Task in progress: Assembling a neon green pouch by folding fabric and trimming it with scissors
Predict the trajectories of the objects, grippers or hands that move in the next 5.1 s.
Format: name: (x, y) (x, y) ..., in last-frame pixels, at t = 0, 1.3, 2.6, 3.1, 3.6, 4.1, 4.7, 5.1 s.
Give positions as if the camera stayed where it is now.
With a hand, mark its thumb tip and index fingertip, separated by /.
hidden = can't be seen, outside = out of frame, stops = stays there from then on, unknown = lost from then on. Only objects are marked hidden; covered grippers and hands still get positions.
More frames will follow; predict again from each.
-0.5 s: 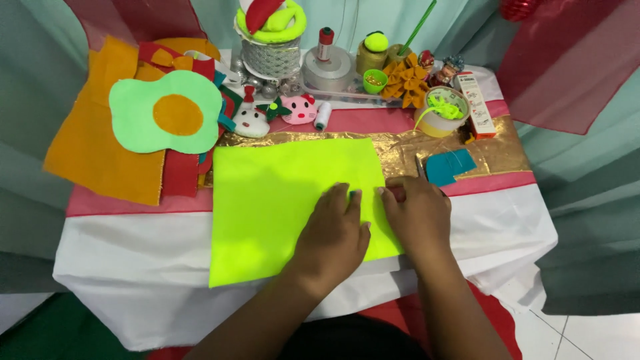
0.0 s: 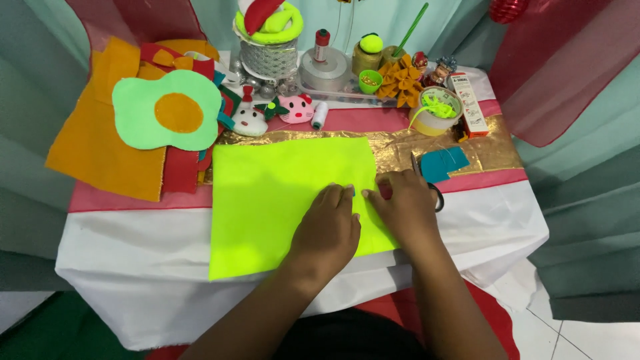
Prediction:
neon green felt pouch: (296, 204) (296, 204) (316, 193) (330, 204) (327, 218) stops
left hand: (355, 213)/(349, 188) (359, 214)/(357, 193) (315, 252)/(314, 244) (364, 263)/(363, 257) (365, 227)/(363, 225) (379, 216)/(376, 217) (375, 216)/(382, 215) (375, 219)/(384, 215)
right hand: (368, 193)/(381, 185) (369, 188)/(382, 148) (356, 227)/(350, 187) (431, 195)/(433, 195) (398, 215)/(383, 208) (389, 217)/(369, 204) (398, 225)/(394, 223) (396, 229)/(396, 218)

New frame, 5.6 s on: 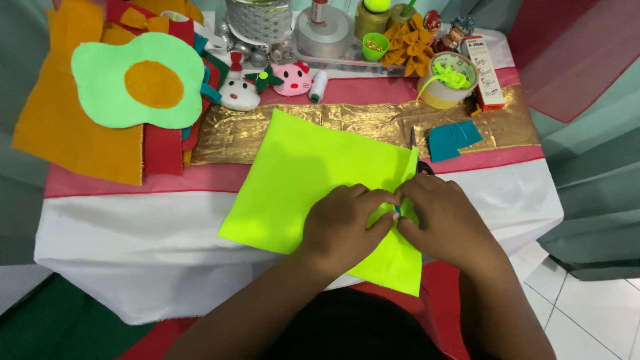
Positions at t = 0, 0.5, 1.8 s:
left hand: (389, 215)/(389, 202) (383, 211)/(383, 206) (423, 313)/(410, 279)
right hand: (400, 220)/(398, 202) (413, 222)/(408, 195) (420, 160)/(412, 145)

